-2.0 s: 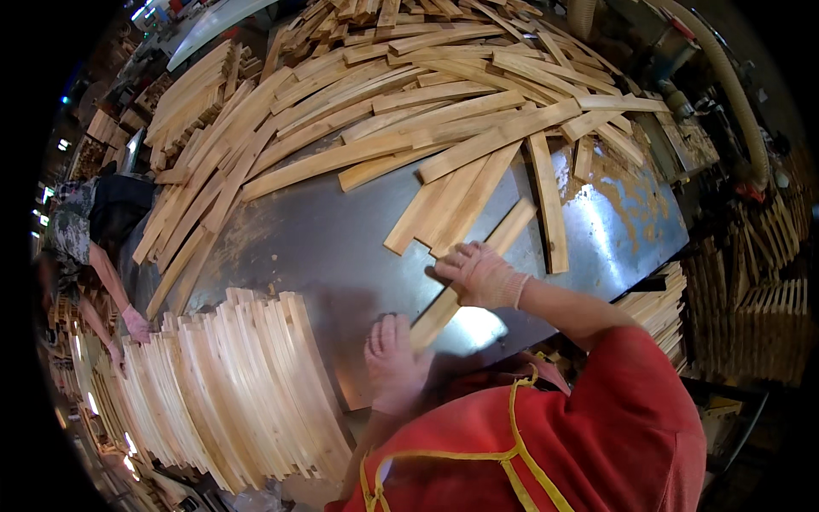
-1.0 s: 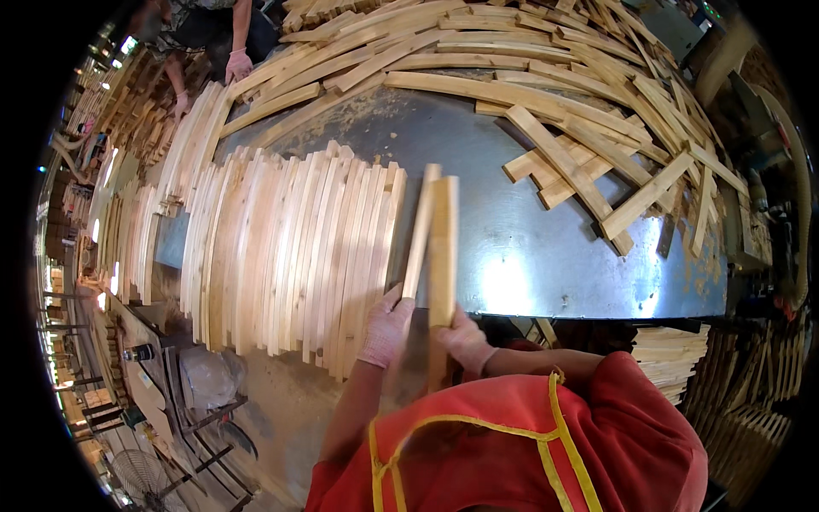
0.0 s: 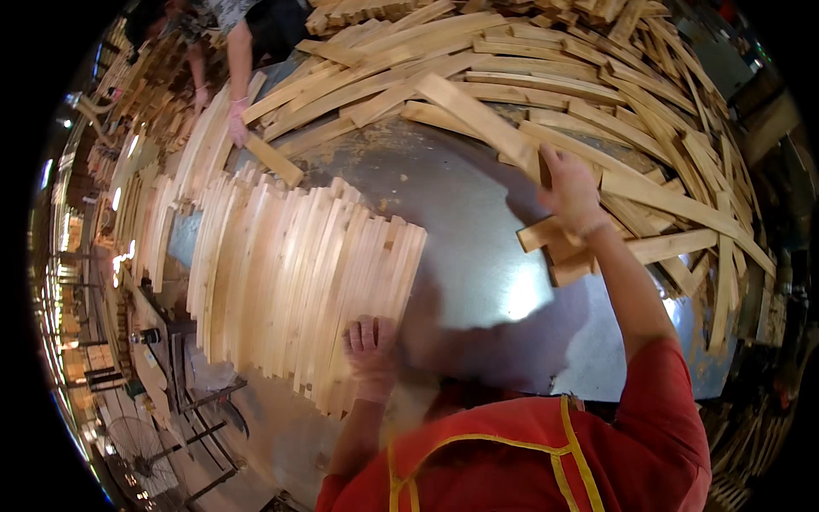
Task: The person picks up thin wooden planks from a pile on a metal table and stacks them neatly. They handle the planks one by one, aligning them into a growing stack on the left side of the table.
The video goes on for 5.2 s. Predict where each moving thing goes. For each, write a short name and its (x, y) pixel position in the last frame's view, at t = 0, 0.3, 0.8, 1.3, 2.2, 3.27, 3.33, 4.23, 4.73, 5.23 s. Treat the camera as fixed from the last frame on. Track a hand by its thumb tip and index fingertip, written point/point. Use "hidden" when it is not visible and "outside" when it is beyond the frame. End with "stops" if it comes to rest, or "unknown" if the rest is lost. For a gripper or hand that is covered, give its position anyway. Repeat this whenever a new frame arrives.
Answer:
thin wooden plank: (512, 143) (494, 146) (424, 292) (407, 329) (407, 329) hidden hidden hidden hidden hidden
thin wooden plank: (467, 128) (467, 128) (467, 128) (478, 168) (414, 310) (421, 286) (421, 286) hidden hidden hidden
thin wooden plank: (653, 250) (653, 250) (653, 250) (653, 250) (653, 250) (624, 150) (614, 146) (420, 302) (365, 269) (273, 237)
left hand: (392, 346)/(382, 318) (396, 347)/(389, 319) (407, 343)/(386, 316) (405, 348)/(390, 318) (412, 341)/(402, 310) (407, 348)/(405, 325) (410, 348)/(407, 324) (417, 342)/(410, 319) (370, 322)/(360, 299) (282, 284)/(272, 259)
right hand: (541, 188)/(544, 147) (524, 179)/(529, 141) (416, 339)/(433, 329) (511, 216)/(528, 182) (447, 368)/(447, 346) (622, 183)/(646, 163) (634, 190)/(654, 175) (414, 314)/(426, 293) (352, 309)/(374, 314) (270, 259)/(291, 247)

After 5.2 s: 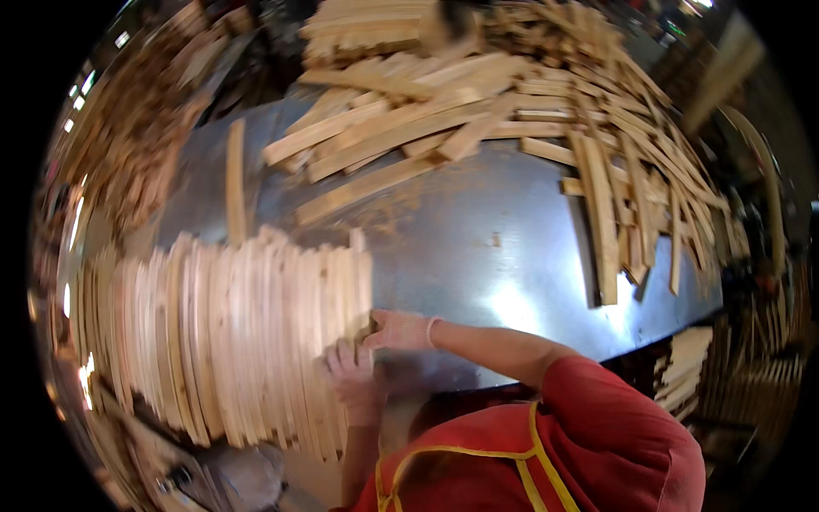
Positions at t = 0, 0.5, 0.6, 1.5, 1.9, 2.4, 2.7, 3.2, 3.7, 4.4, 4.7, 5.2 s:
thin wooden plank: (362, 314) (359, 333) (359, 333) (359, 333) hidden hidden hidden hidden hidden hidden hidden hidden
bunch of wooden planks: (598, 218) (574, 225) (541, 246) (429, 325) (375, 340) (380, 335) (380, 335) (380, 335) (380, 335) hidden hidden hidden
thin wooden plank: hidden (681, 242) (681, 242) (681, 242) (681, 242) (686, 229) (672, 239) (589, 277) (475, 309) (417, 321) (417, 321) hidden
thin wooden plank: hidden (638, 194) (638, 194) (638, 194) (638, 194) (638, 194) (638, 194) (555, 257) (458, 334) (433, 359) stops
thin wooden plank: hidden hidden hidden hidden hidden (605, 201) (605, 201) (605, 201) (605, 201) (605, 201) (569, 184) (510, 260)
thin wooden plank: hidden hidden hidden hidden hidden hidden hidden (626, 181) (626, 181) (611, 180) (574, 166) (542, 212)
thin wooden plank: hidden hidden hidden hidden hidden hidden hidden (633, 184) (633, 184) (620, 207) (580, 193) (563, 253)
left hand: (378, 366)/(358, 341) (428, 355)/(406, 322) (474, 341)/(445, 310) (437, 382)/(408, 358) (398, 395)/(368, 370) (434, 389)/(410, 358) (501, 371)/(489, 339) (538, 331)/(510, 304) (477, 352)/(432, 332) (509, 325)/(489, 289) (559, 283)/(535, 255) (553, 335)/(538, 338)
right hand: (371, 340)/(378, 320) (569, 259)/(596, 232) (541, 283)/(560, 253) (442, 376)/(436, 343) (428, 368)/(417, 358) (659, 244)/(679, 238) (656, 261)/(675, 245) (557, 311)/(567, 274) (468, 397)/(456, 385) (629, 178)/(640, 167) (607, 171)/(619, 162) (571, 280)/(574, 247)

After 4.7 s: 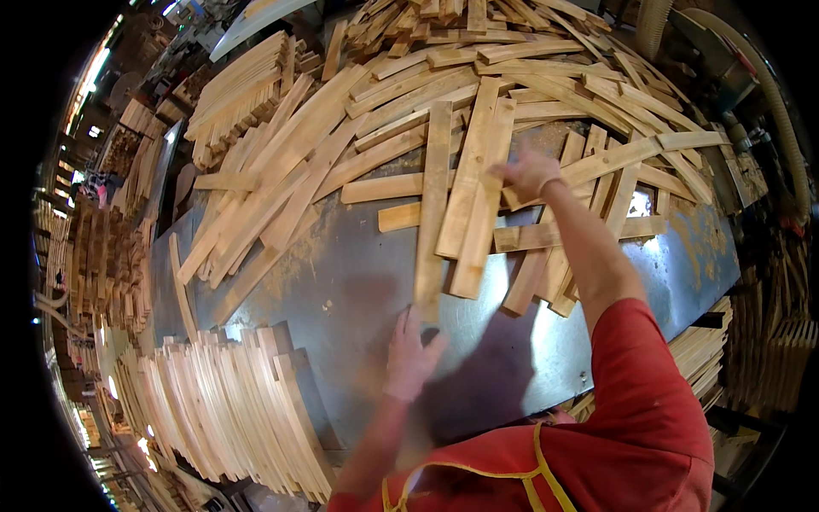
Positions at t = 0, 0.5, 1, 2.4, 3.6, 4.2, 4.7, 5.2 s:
thin wooden plank: (433, 211) (372, 326) (372, 326) (372, 326) (328, 364) (312, 416) stops
thin wooden plank: (470, 166) (434, 241) (434, 241) (322, 387) (324, 404) (324, 404) hidden hidden
thin wooden plank: (486, 198) (445, 300) (330, 384) (305, 415) (305, 415) (305, 415) hidden hidden
thin wooden plank: (397, 187) (397, 187) (387, 291) (314, 394) (315, 410) (315, 410) hidden hidden
thin wooden plank: (589, 169) (589, 169) (589, 169) (589, 169) (589, 169) (481, 363) (409, 300) (361, 343)
thin wooden plank: hidden hidden hidden hidden (420, 231) (420, 231) (420, 231) (404, 242)
left hand: (441, 338)/(410, 309) (435, 400)/(431, 397) (353, 469)/(335, 463) (324, 449)/(294, 449) (298, 388)/(289, 381) (343, 423)/(316, 404) (388, 406)/(350, 384) (386, 415)/(360, 392)
right hand: (502, 163)/(527, 139) (448, 337)/(449, 294) (439, 349)/(441, 312) (344, 434)/(338, 406) (366, 392)/(366, 366) (447, 413)/(426, 392) (411, 283)/(421, 242) (474, 271)/(471, 228)

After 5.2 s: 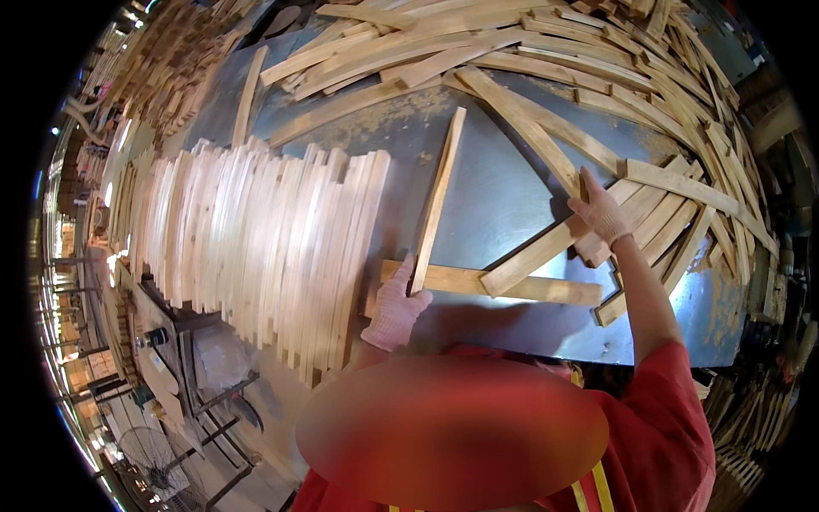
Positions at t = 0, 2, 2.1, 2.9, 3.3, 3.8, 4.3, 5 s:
orange-tinted wooden plank: (493, 283) (436, 276) (426, 276) (388, 262) (388, 262) hidden hidden hidden
thin wooden plank: (435, 211) (376, 258) (376, 258) hidden hidden hidden hidden hidden
thin wooden plank: (537, 141) (389, 277) (386, 276) (375, 259) (375, 259) hidden hidden hidden
thin wooden plank: hidden (594, 161) (594, 161) (620, 249) (563, 261) (372, 269) (372, 269) hidden
thin wooden plank: hidden hidden hidden (640, 286) (620, 271) (547, 250) (396, 253) (383, 253)
thin wooden plank: hidden hidden hidden (683, 229) (683, 229) (683, 229) (683, 229) (662, 184)
left hand: (425, 293)/(407, 259) (382, 357)/(368, 339) (382, 357)/(364, 335) (496, 320)/(494, 278) (527, 304)/(527, 294) (430, 343)/(419, 310) (400, 309)/(380, 272) (385, 310)/(373, 277)
right hand: (570, 203)/(582, 169) (427, 241)/(435, 233) (405, 244)/(419, 234) (591, 290)/(603, 268) (609, 314)/(635, 296) (528, 261)/(573, 232) (449, 254)/(448, 229) (639, 196)/(660, 183)

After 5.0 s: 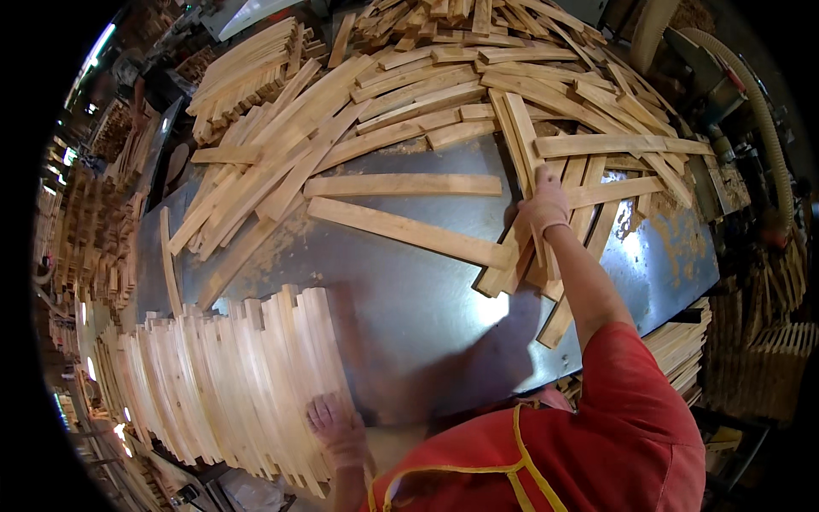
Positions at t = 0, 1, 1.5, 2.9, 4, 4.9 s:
thin wooden plank: (520, 173) (342, 356) (342, 356) hidden hidden hidden
thin wooden plank: (537, 183) (355, 382) (355, 382) hidden hidden hidden
thin wooden plank: (608, 192) (561, 209) (365, 214) (345, 372) hidden hidden
thin wooden plank: (409, 232) (409, 232) (409, 232) (359, 370) (336, 371) hidden
thin wooden plank: hidden hidden hidden (482, 196) (364, 381) (364, 381)
thin wooden plank: hidden hidden hidden (551, 238) (595, 220) (555, 287)
thin wooden plank: hidden hidden hidden hidden (538, 158) (544, 183)
left hand: (352, 416)/(326, 395) (370, 400)/(344, 378) (368, 407)/(347, 382) (374, 399)/(351, 375) (317, 427)/(287, 413) (522, 348)/(513, 314)
right hand: (528, 200)/(545, 174) (513, 209)/(498, 182) (389, 236)/(374, 194) (527, 203)/(517, 166) (561, 260)/(556, 228) (572, 209)/(562, 181)

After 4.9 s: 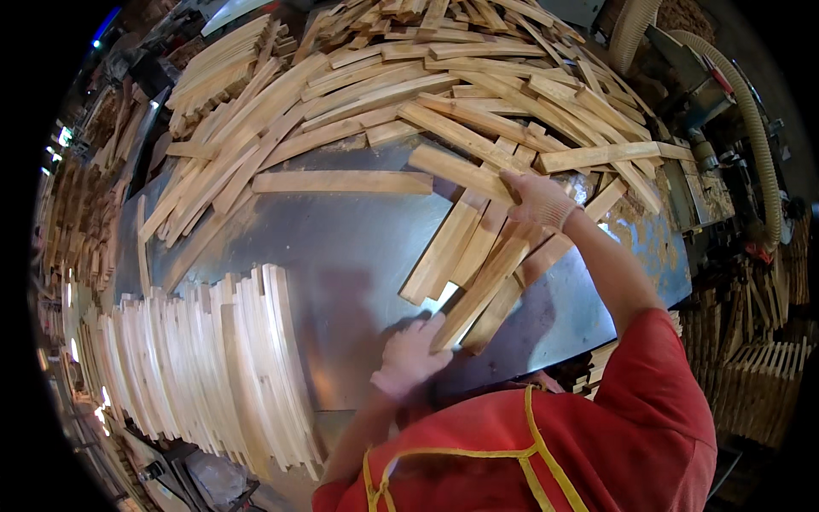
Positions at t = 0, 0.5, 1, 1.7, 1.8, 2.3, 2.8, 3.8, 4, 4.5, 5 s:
thin wooden plank: (484, 292) (338, 359) (298, 363) (298, 363) (298, 363) hidden hidden hidden hidden hidden hidden
thin wooden plank: (480, 180) (371, 342) (311, 363) (311, 363) (311, 363) (311, 363) hidden hidden hidden hidden hidden
thin wooden plank: hidden (486, 231) (486, 231) (476, 247) (478, 250) (386, 305) (315, 357) (315, 357) (315, 357) hidden hidden
thin wooden plank: (599, 156) (599, 156) (599, 156) (518, 164) (514, 168) (480, 250) (308, 380) (322, 353) (322, 353) hidden hidden
thin wooden plank: hidden hidden hidden hidden hidden hidden hidden (403, 284) (353, 318) (314, 370) (314, 370)
thin wooden plank: hidden hidden hidden hidden hidden hidden hidden (504, 154) (464, 181) (342, 334) (335, 354)
thin wooden plank: hidden hidden hidden hidden hidden hidden hidden (381, 204) (381, 204) (381, 204) (371, 261)
left hand: (445, 352)/(439, 316) (366, 444)/(365, 421) (333, 423)/(302, 403) (428, 320)/(399, 290) (434, 310)/(408, 274) (376, 404)/(354, 388) (299, 431)/(293, 434) (399, 383)/(369, 356) (370, 411)/(346, 386) (373, 403)/(341, 382) (378, 386)/(349, 366)
right hand: (514, 210)/(507, 180) (366, 331)/(381, 333) (425, 246)/(418, 222) (541, 177)/(535, 138) (541, 186)/(533, 157) (485, 224)/(482, 232) (337, 361)/(335, 351) (527, 164)/(518, 134) (481, 200)/(487, 185) (351, 365)/(357, 359) (402, 303)/(386, 278)

